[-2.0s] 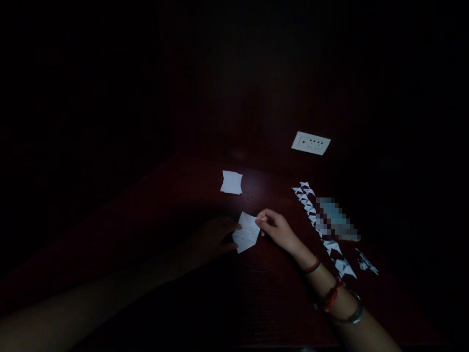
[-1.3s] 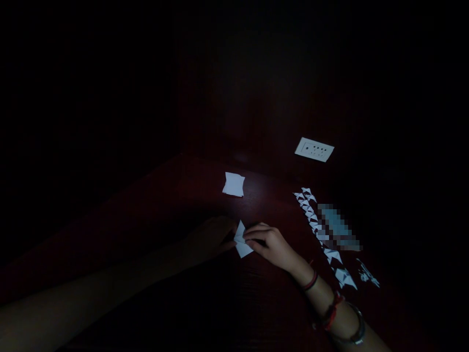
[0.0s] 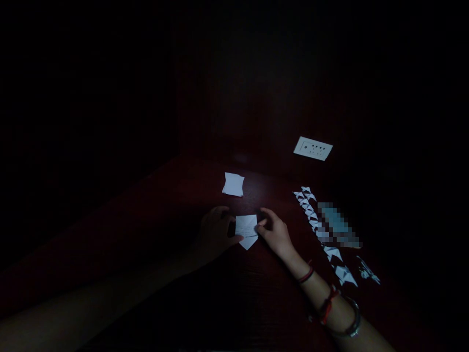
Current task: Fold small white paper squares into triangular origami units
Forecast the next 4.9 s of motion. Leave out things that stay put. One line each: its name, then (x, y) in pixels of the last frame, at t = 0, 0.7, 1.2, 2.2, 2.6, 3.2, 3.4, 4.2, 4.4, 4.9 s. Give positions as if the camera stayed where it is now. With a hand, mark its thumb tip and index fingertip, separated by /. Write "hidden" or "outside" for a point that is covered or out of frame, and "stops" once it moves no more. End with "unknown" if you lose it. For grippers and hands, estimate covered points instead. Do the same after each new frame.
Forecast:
creased white origami paper: (247, 231) (248, 231) (250, 234) (248, 239) (249, 239) (248, 241) (245, 242) (242, 240) stops
left hand: (239, 236)/(233, 222) (238, 234)/(237, 227) (239, 235)/(243, 232) (241, 236)/(244, 235) (241, 237)/(244, 238) (240, 239)/(241, 244) (238, 241)/(244, 239) (236, 234)/(243, 229) stops
right hand: (260, 228)/(259, 209) (257, 229)/(251, 212) (257, 221)/(254, 218) (259, 235)/(255, 219) (259, 229)/(255, 232) (258, 232)/(256, 221) (255, 237)/(252, 227) (250, 239)/(244, 230) (251, 238)/(246, 230) (245, 240)/(242, 244)

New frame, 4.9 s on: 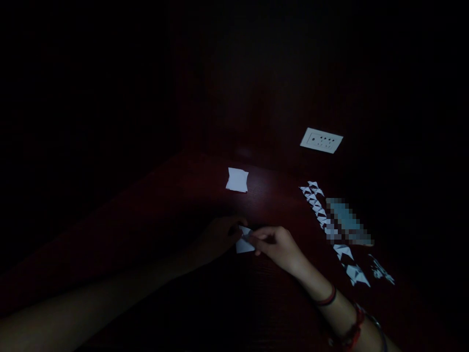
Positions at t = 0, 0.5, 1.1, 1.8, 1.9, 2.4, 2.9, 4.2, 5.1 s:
creased white origami paper: (245, 241) (246, 245) (247, 233) (249, 224) (249, 224) (249, 223) (250, 223) (252, 229) (252, 231)
left hand: (241, 231)/(248, 227) (248, 232)/(247, 236) (241, 227)/(245, 214) (245, 224)/(248, 220) (245, 224)/(249, 220) (244, 222)/(249, 221) (243, 222)/(250, 219) (250, 228)/(252, 226) (246, 227)/(250, 230)
right hand: (251, 239)/(248, 242) (252, 243)/(251, 238) (256, 232)/(253, 225) (258, 229)/(249, 224) (258, 228)/(250, 224) (257, 227)/(250, 222) (258, 227)/(250, 224) (263, 226)/(258, 229) (259, 231)/(257, 233)

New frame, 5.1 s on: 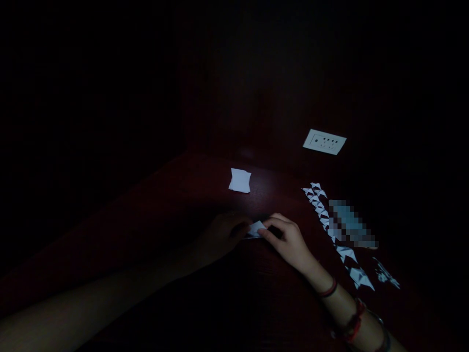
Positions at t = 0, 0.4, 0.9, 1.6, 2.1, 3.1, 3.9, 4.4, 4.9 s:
creased white origami paper: (255, 230) (259, 230) (255, 234) (255, 233) (257, 232) (254, 238) stops
left hand: (249, 226)/(253, 229) (252, 228)/(255, 229) (251, 230)/(253, 232) (249, 228)/(253, 230) (249, 229)/(253, 230) (244, 242)/(250, 241) (240, 252)/(257, 244) (234, 247)/(256, 246) (239, 245)/(254, 244)
right hand: (261, 230)/(260, 232) (261, 229)/(259, 233) (262, 228)/(261, 231) (260, 229)/(257, 228) (259, 232)/(256, 230) (265, 234)/(260, 230) (265, 250)/(256, 238) (271, 249)/(259, 246) (267, 243)/(255, 241)

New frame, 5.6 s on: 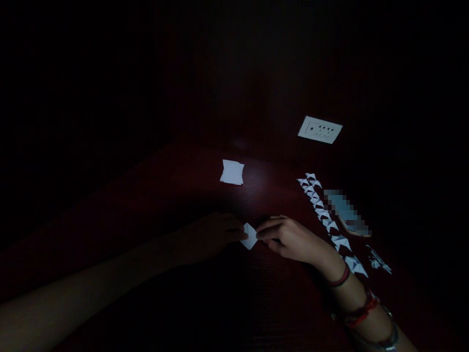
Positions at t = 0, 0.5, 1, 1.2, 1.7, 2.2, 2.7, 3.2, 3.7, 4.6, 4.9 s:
left hand: (230, 240)/(248, 240) (229, 239)/(248, 234) (232, 239)/(247, 231) (233, 239)/(248, 230) (233, 236)/(245, 235) (232, 239)/(242, 236) (223, 246)/(242, 247) (227, 246)/(244, 241) (234, 247)/(247, 239) (234, 250)/(249, 243) (235, 250)/(249, 243)
right hand: (267, 242)/(255, 245) (265, 243)/(251, 238) (269, 235)/(256, 234) (263, 242)/(252, 245) (266, 243)/(257, 250) (259, 247)/(246, 247) (261, 252)/(244, 250) (264, 247)/(250, 248) (258, 236)/(255, 229) (256, 239)/(251, 239) (257, 244)/(250, 247)

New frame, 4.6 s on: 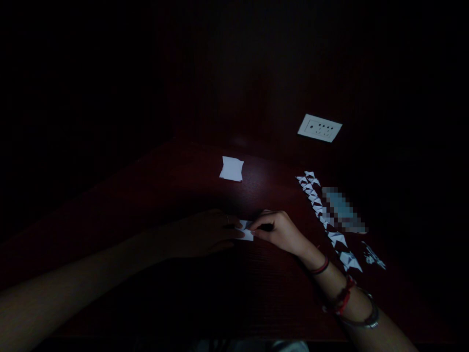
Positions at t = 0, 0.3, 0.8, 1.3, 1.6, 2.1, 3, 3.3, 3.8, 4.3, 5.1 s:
left hand: (232, 242)/(247, 236) (232, 243)/(246, 237) (234, 242)/(247, 233) (235, 243)/(247, 233) (235, 242)/(246, 234) (233, 240)/(248, 233) (234, 235)/(246, 226) (233, 234)/(245, 226) (232, 236)/(244, 230) stops
right hand: (254, 232)/(249, 233) (254, 237)/(248, 240) (258, 234)/(248, 239) (262, 234)/(251, 240) (262, 235)/(253, 242) (259, 235)/(247, 234) (259, 235)/(251, 232) (258, 231)/(252, 230) (254, 232)/(247, 228) (254, 233)/(248, 221) (254, 234)/(247, 232)

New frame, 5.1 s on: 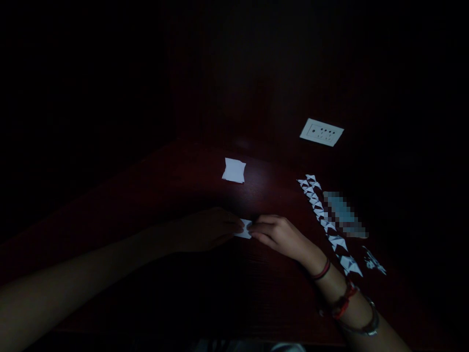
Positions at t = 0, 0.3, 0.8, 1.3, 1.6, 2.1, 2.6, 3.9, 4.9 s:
right hand: (255, 235)/(248, 233) (254, 238)/(246, 233) (255, 227)/(253, 231) (254, 223)/(255, 227) (254, 223)/(256, 228) (253, 221)/(255, 226) stops

